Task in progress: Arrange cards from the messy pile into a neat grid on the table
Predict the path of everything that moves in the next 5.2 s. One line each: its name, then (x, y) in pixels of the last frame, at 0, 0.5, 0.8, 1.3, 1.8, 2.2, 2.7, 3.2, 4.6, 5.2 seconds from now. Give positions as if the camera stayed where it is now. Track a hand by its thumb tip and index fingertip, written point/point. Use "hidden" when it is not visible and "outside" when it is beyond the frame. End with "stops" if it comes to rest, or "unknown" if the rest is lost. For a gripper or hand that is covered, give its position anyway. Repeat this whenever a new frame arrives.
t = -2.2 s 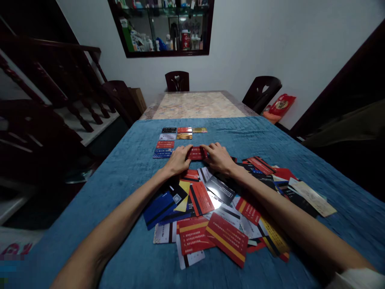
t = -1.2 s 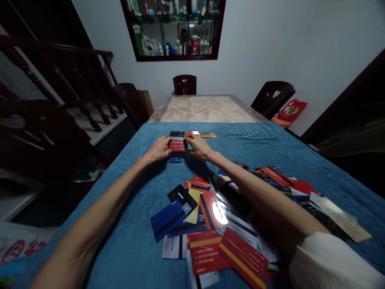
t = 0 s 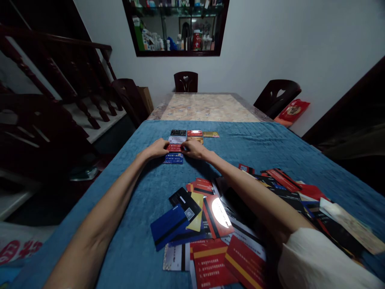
black card with light text: (237, 202) (237, 202) (237, 202) (237, 202) (237, 202) (237, 202) (237, 202) (228, 190) (226, 169) (226, 166)
left hand: (167, 151)/(171, 151) (167, 151)/(172, 150) (167, 150)/(171, 149) (169, 146)/(171, 147) (188, 148)/(191, 152) (220, 178)/(225, 178) (231, 204)/(237, 197) (225, 193)/(223, 185) (213, 171)/(225, 167) (213, 169)/(222, 163)
right hand: (183, 151)/(181, 150) (183, 151)/(181, 150) (183, 151)/(180, 150) (187, 150)/(182, 145) (214, 152)/(210, 153) (236, 167)/(233, 168) (237, 172)/(233, 173) (235, 196)/(230, 184) (240, 170)/(229, 163) (239, 171)/(230, 160)

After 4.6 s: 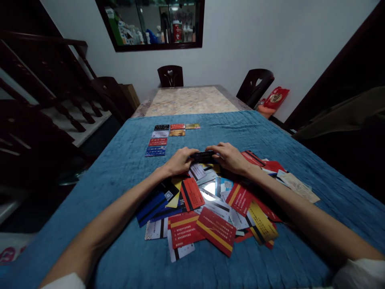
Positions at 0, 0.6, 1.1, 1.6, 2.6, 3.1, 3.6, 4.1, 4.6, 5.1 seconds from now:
black card with light text: (204, 157) (203, 154) (202, 151) (201, 151) (192, 145) (176, 133) (164, 125) (160, 124) stops
left hand: (191, 159)/(201, 154) (190, 158)/(199, 152) (189, 154)/(198, 147) (189, 153)/(197, 147) (185, 153)/(188, 140) (171, 142)/(175, 132) (159, 132)/(162, 125) (156, 130)/(159, 126) stops
right hand: (214, 155)/(204, 151) (213, 156)/(205, 148) (212, 156)/(205, 145) (212, 154)/(206, 145) (201, 151)/(198, 141) (187, 142)/(181, 130) (173, 132)/(171, 123) (169, 130)/(165, 124) (167, 131)/(165, 127) (168, 131)/(165, 128)

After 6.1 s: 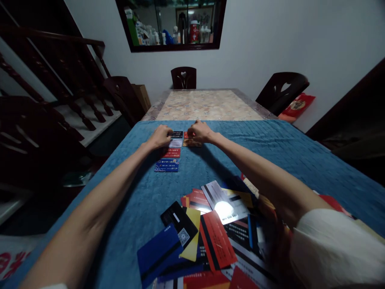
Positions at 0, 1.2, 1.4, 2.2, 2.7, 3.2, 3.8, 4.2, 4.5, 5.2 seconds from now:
pale lilac-silver card: (215, 196) (216, 195) (213, 193) (213, 184) (212, 173) (211, 170) (212, 168) (213, 166) stops
left hand: (169, 136)/(173, 135) (203, 196)/(219, 194) (202, 195)/(217, 189) (204, 186)/(212, 185) (200, 175)/(209, 174) (199, 172)/(210, 167) (196, 167)/(207, 162) (198, 166)/(207, 161) (200, 166)/(207, 160) (203, 174)/(208, 160)
right hand: (192, 138)/(190, 138) (221, 190)/(218, 189) (219, 198)/(215, 190) (224, 192)/(217, 188) (226, 173)/(219, 175) (225, 170)/(217, 168) (224, 176)/(217, 161) (227, 171)/(219, 160) (227, 171)/(220, 161) (226, 172)/(223, 160)

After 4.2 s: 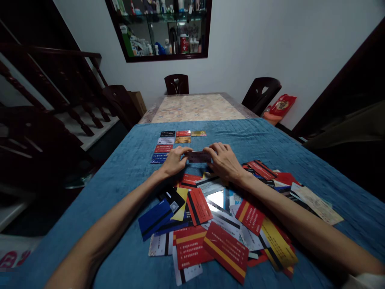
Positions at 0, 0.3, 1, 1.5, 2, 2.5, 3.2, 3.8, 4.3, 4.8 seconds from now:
pale lilac-silver card: (199, 157) (199, 156) (200, 156) (191, 150) (171, 139) (164, 138) (165, 140) stops
left hand: (186, 157)/(194, 153) (188, 156)/(193, 151) (191, 163)/(195, 152) (184, 157)/(188, 145) (165, 146)/(169, 139) (160, 143)/(162, 140) (160, 145)/(163, 142) (159, 144)/(162, 142) (159, 142)/(162, 140) (173, 146)/(175, 143)
right hand: (210, 159)/(203, 151) (209, 159)/(203, 151) (208, 160)/(206, 151) (200, 157)/(197, 145) (181, 146)/(178, 137) (173, 143)/(171, 137) (173, 144)/(173, 143) (174, 144)/(173, 143) (181, 141)/(178, 140) (199, 146)/(196, 147)

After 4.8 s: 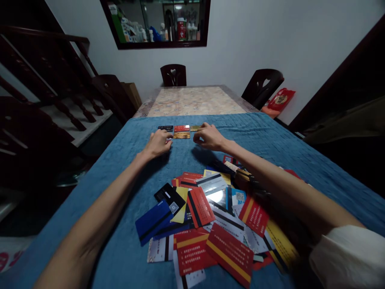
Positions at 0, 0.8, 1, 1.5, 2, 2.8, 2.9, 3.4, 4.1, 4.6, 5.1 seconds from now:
glossy gray-silver card: (212, 184) (212, 184) (212, 184) (212, 181) (210, 175) (207, 166) (207, 164) (206, 159) (206, 158) (204, 159) (200, 159)
left hand: (171, 142)/(173, 139) (212, 187)/(206, 180) (213, 194)/(207, 183) (211, 188)/(209, 176) (206, 179)/(202, 182) (199, 165)/(199, 169) (199, 164)/(199, 168) (196, 163)/(201, 165) (202, 158)/(205, 159) (195, 156)/(199, 158) (187, 161)/(192, 160)
right hand: (199, 142)/(196, 144) (215, 178)/(207, 172) (215, 188)/(208, 176) (214, 186)/(207, 174) (214, 182)/(208, 173) (217, 168)/(216, 169) (217, 166)/(216, 168) (217, 158)/(213, 158) (209, 158)/(206, 157) (211, 162)/(208, 163) (211, 158)/(207, 158)

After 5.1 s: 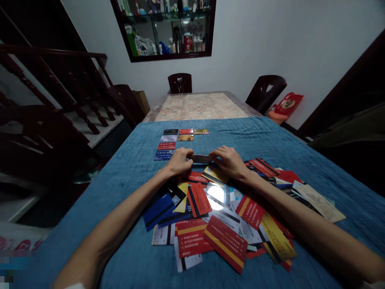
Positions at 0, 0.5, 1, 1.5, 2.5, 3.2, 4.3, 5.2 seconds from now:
glossy gray-silver card: (202, 159) (202, 160) (202, 158) (201, 157) (179, 141) (168, 136) stops
left hand: (190, 160)/(194, 160) (190, 158)/(196, 156) (193, 163)/(197, 153) (192, 163)/(195, 151) (173, 148)/(175, 137) (162, 143)/(164, 138) (163, 142)/(162, 144) (161, 138)/(164, 137)
right hand: (212, 157)/(208, 158) (212, 158)/(207, 156) (212, 162)/(206, 153) (208, 161)/(204, 151) (190, 147)/(184, 137) (177, 139)/(174, 135) (175, 141)/(174, 140) (182, 138)/(179, 134)

